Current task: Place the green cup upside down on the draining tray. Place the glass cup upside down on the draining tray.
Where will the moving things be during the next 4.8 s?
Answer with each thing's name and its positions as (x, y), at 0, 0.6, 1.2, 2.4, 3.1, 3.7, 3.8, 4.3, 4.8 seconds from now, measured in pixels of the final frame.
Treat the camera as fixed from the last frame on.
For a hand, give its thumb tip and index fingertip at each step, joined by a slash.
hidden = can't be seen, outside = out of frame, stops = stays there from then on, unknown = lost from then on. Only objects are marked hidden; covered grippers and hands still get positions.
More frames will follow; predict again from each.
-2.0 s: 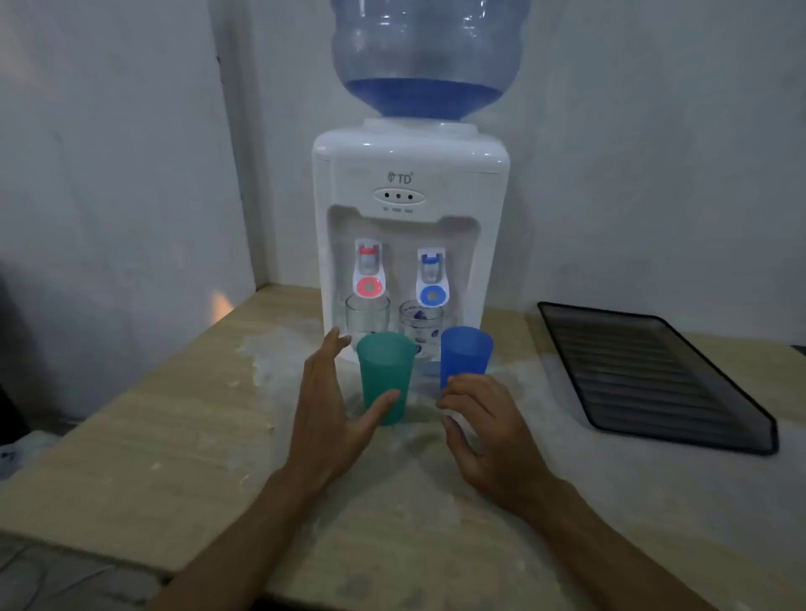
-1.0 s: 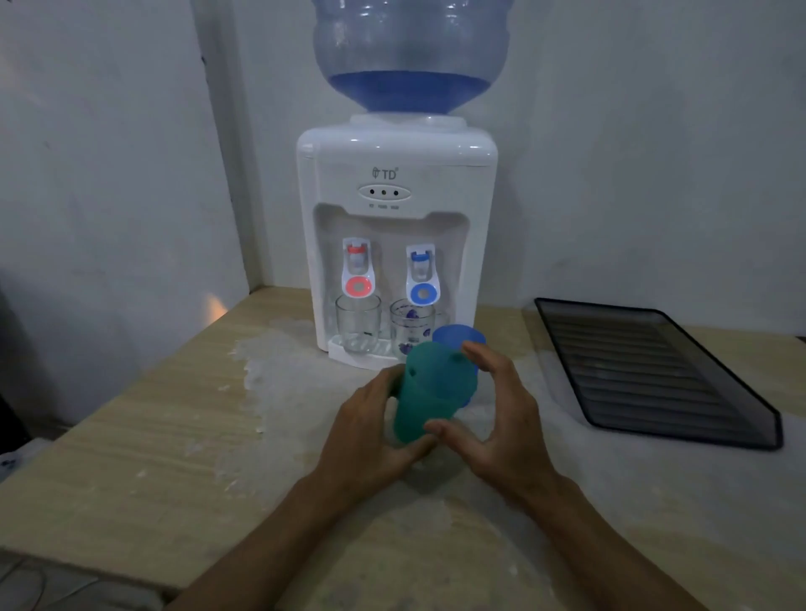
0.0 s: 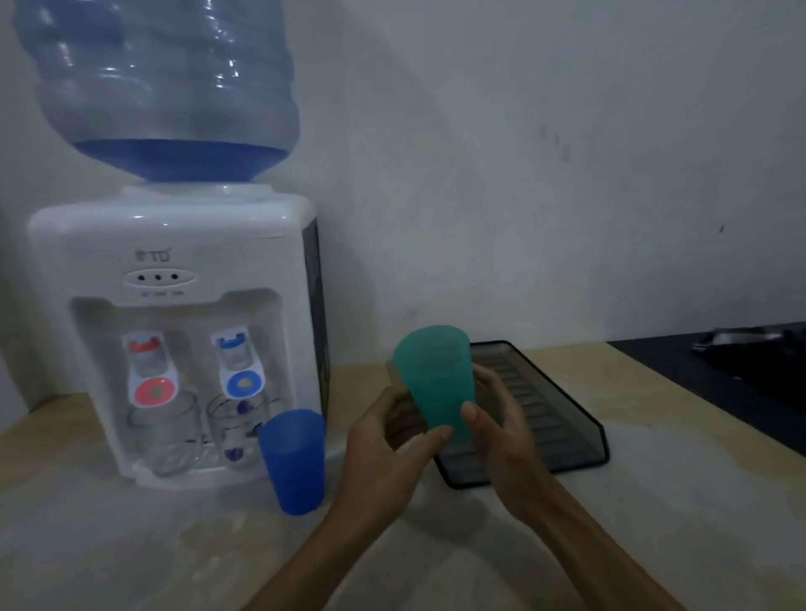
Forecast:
green plastic cup: (437, 378) (499, 371) (532, 379) (493, 343) stops
left hand: (452, 426)/(432, 386) (501, 380)/(479, 325) (415, 382)/(404, 379) (409, 387)/(403, 388) (408, 425)/(408, 400) (263, 490)/(255, 463) (212, 487)/(197, 461) (184, 439)/(107, 427) (199, 439)/(143, 418)
right hand: (459, 397)/(458, 365) (532, 375)/(495, 369) (532, 365)/(547, 366) (478, 355)/(518, 326) (455, 410)/(463, 386) (411, 430)/(417, 396) (398, 436)/(403, 401) (226, 584)/(205, 551) (192, 575)/(173, 546)

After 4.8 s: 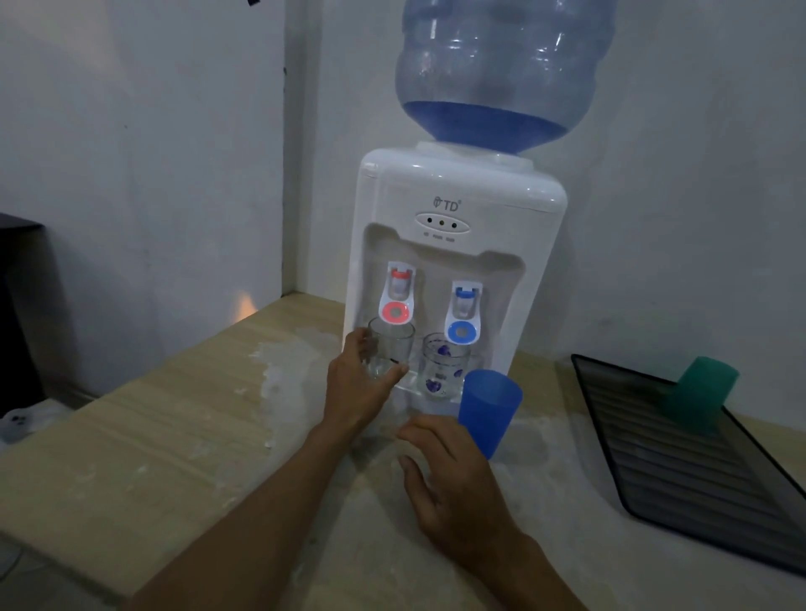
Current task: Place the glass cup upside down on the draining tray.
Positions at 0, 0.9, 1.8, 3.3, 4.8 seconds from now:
plain clear glass mug: (388, 346) (357, 334) (474, 391) (750, 410) (716, 425)
left hand: (408, 363)/(372, 330) (390, 340)/(342, 326) (496, 415)/(470, 361) (760, 416)/(711, 371) (597, 396)/(586, 398)
right hand: (400, 463)/(393, 435) (456, 433)/(464, 396) (460, 430)/(490, 380) (792, 420)/(730, 391) (699, 414)/(737, 402)

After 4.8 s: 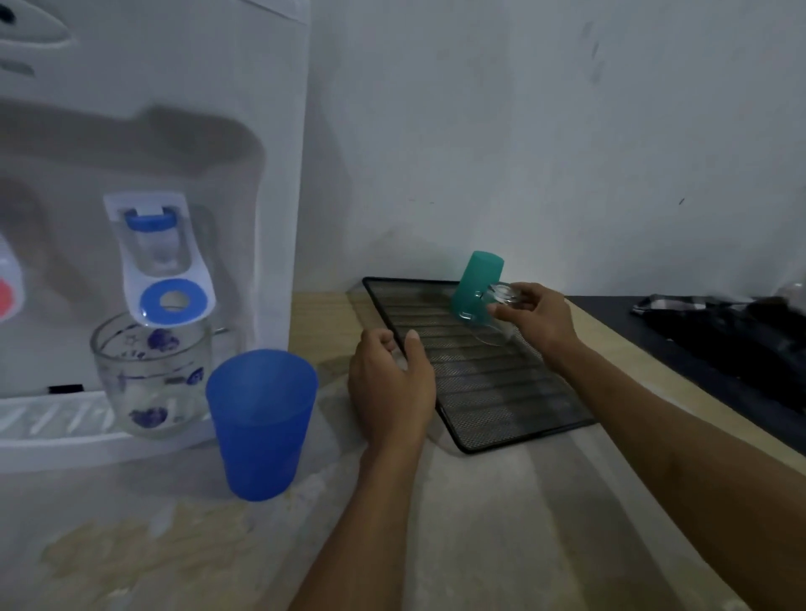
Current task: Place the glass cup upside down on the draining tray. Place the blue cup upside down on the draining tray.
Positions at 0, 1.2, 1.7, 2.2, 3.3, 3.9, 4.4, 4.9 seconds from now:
plain clear glass mug: (499, 314) (509, 315) (515, 314) stops
blue plastic cup: (262, 423) (262, 423) (262, 423) (262, 423) (262, 423) (267, 426) (284, 410) (252, 417)
left hand: (408, 328)/(394, 333) (412, 335)/(398, 335) (410, 341)/(398, 336) (399, 343)/(407, 321) (169, 403)/(27, 363) (199, 395)/(114, 356) (169, 379)/(55, 348) (315, 447)/(222, 351)
right hand: (488, 310)/(510, 288) (495, 317)/(514, 290) (506, 320)/(520, 306) (482, 342)/(481, 330) (424, 358)/(414, 344) (219, 491)/(302, 344) (267, 467)/(305, 366) (247, 482)/(288, 367)

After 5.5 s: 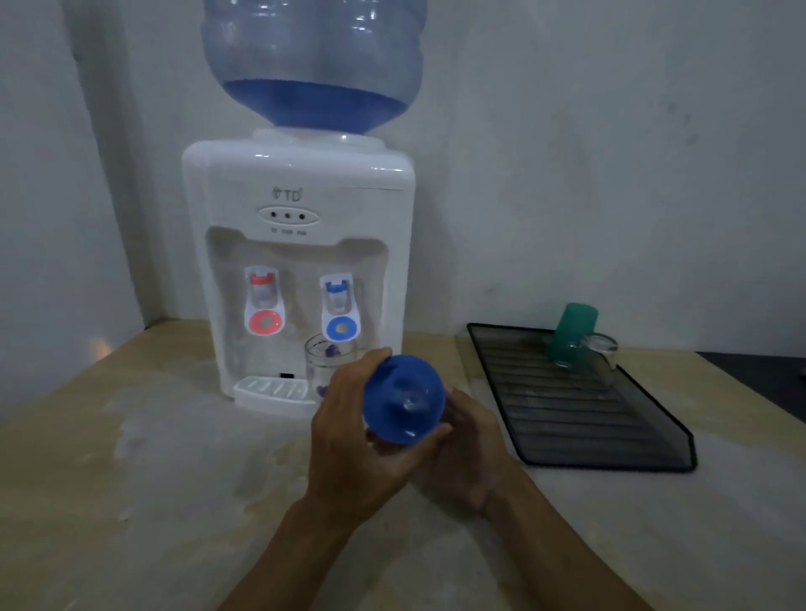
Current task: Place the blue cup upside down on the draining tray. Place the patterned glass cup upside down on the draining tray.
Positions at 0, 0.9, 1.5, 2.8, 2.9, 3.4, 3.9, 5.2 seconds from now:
blue plastic cup: (404, 399) (497, 356) (537, 342) (522, 330) stops
left hand: (444, 431)/(381, 362) (513, 415)/(468, 351) (484, 400)/(462, 382) (471, 391)/(461, 385) (466, 387)/(462, 386) (408, 363)/(435, 370) (422, 362)/(443, 372) (337, 380)/(289, 348)
right hand: (426, 388)/(390, 388) (508, 354)/(514, 342) (525, 344)/(569, 313) (508, 318)/(532, 294) (494, 329)/(513, 308) (460, 377)/(464, 359) (453, 375)/(456, 359) (440, 388)/(444, 366)

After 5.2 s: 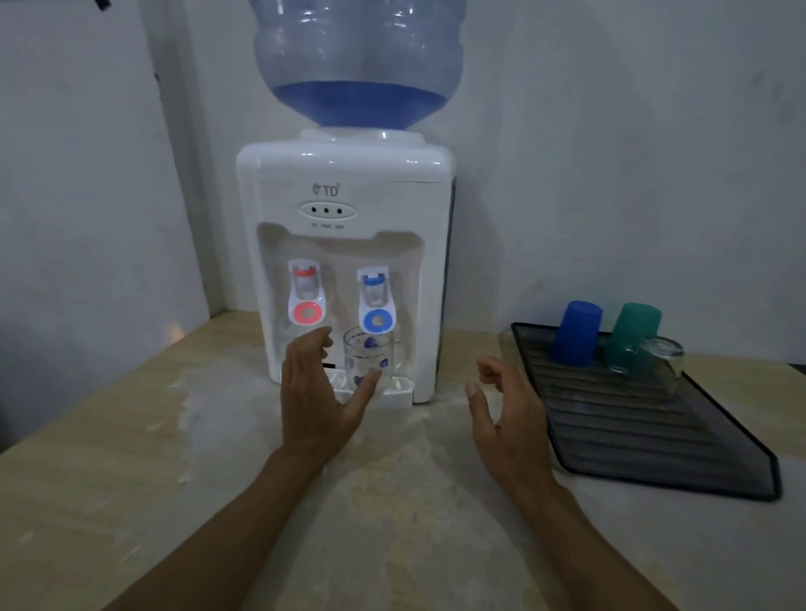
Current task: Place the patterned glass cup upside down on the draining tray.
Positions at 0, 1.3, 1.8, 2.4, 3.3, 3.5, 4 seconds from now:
glass mug with purple pattern: (369, 359) (368, 372) (407, 374) (422, 376) (428, 367) (432, 379) (529, 359)
left hand: (372, 371)/(328, 337) (393, 383)/(354, 352) (415, 373)/(389, 357) (398, 361)/(402, 355) (430, 387)/(399, 333) (445, 406)/(412, 344) (465, 440)/(432, 359)
right hand: (475, 385)/(480, 363) (405, 426)/(450, 347) (402, 434)/(434, 357) (430, 409)/(444, 354) (463, 359)/(463, 337) (455, 365)/(451, 350) (539, 351)/(548, 326)

